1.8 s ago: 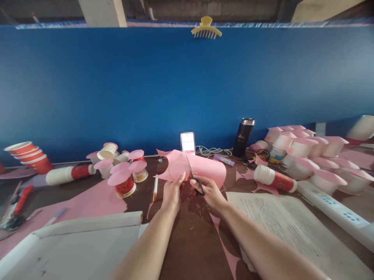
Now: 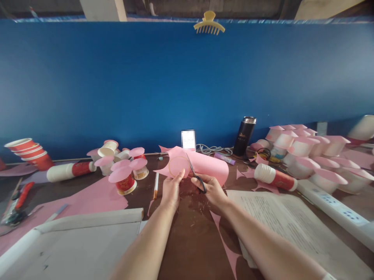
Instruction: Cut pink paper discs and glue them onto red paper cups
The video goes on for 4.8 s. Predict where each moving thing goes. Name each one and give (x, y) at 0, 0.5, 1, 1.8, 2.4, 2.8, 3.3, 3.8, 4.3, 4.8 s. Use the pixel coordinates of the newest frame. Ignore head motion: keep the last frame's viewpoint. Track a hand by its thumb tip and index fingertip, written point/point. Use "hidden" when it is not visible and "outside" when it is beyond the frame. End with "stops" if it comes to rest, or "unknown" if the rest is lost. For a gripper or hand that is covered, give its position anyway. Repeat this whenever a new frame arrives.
left hand: (184, 170)/(185, 171) (182, 170)/(184, 170) (185, 171)/(185, 171) (185, 172)/(185, 171) (181, 168)/(181, 165) stops
right hand: (193, 180)/(188, 177) (192, 181)/(186, 177) (193, 179)/(188, 178) (193, 179)/(189, 178) (192, 183)/(190, 185) (191, 183)/(190, 184) (191, 182)/(189, 183) (191, 183)/(189, 184) (191, 182)/(187, 179) (191, 184)/(187, 182)

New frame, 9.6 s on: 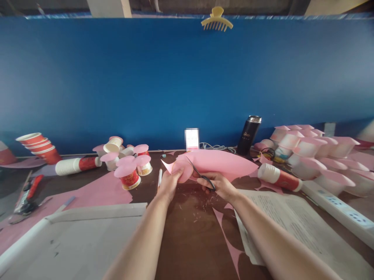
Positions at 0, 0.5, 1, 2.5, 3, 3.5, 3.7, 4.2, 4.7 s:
pink paper sheet with curved cutouts: (215, 163) (214, 162) (214, 163) (212, 165) (210, 162) (207, 168) (203, 169) (185, 171) (187, 177)
left hand: (183, 168)/(181, 164) (183, 168)/(181, 163) (183, 167)/(181, 163) (179, 166)/(179, 163) (176, 162)/(177, 163) (181, 164)/(182, 167) (180, 165)/(177, 165) (169, 160)/(167, 157) (169, 158)/(167, 149)
right hand: (198, 179)/(193, 178) (197, 179)/(194, 179) (197, 180)/(194, 181) (196, 181)/(193, 178) (193, 181)/(190, 179) (192, 182)/(188, 180) (193, 181)/(190, 181) (203, 180)/(194, 178) (203, 186)/(194, 185)

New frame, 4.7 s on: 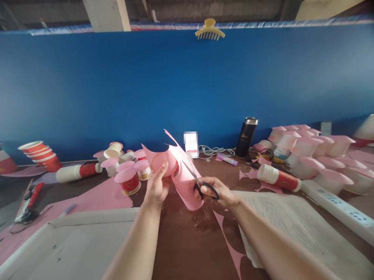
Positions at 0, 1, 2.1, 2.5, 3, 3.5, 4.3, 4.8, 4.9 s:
black-handled scissors: (199, 183) (193, 189) (198, 179) (199, 180) (201, 177) (199, 178) (193, 186) stops
pink paper sheet with curved cutouts: (186, 180) (185, 176) (186, 191) (185, 193) (190, 188) (191, 192) (191, 198) stops
left hand: (168, 162)/(166, 153) (167, 161)/(167, 158) (180, 166)/(180, 165) (183, 170)/(183, 168) (191, 191)/(194, 176) (185, 191)/(190, 174) (179, 171)/(175, 174) (183, 169)/(181, 172) (182, 170)/(179, 171)
right hand: (202, 188)/(193, 188) (194, 198)/(188, 196) (199, 184)/(190, 178) (200, 185)/(192, 180) (201, 182)/(193, 175) (198, 182)/(191, 181) (193, 191)/(194, 193) (193, 190)/(192, 189) (192, 190)/(190, 188)

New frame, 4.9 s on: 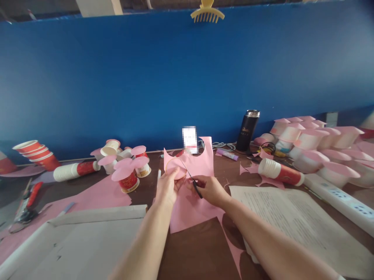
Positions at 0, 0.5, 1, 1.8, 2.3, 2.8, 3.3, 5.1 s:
right hand: (191, 187)/(189, 185) (192, 179)/(189, 185) (192, 180)/(189, 178) stops

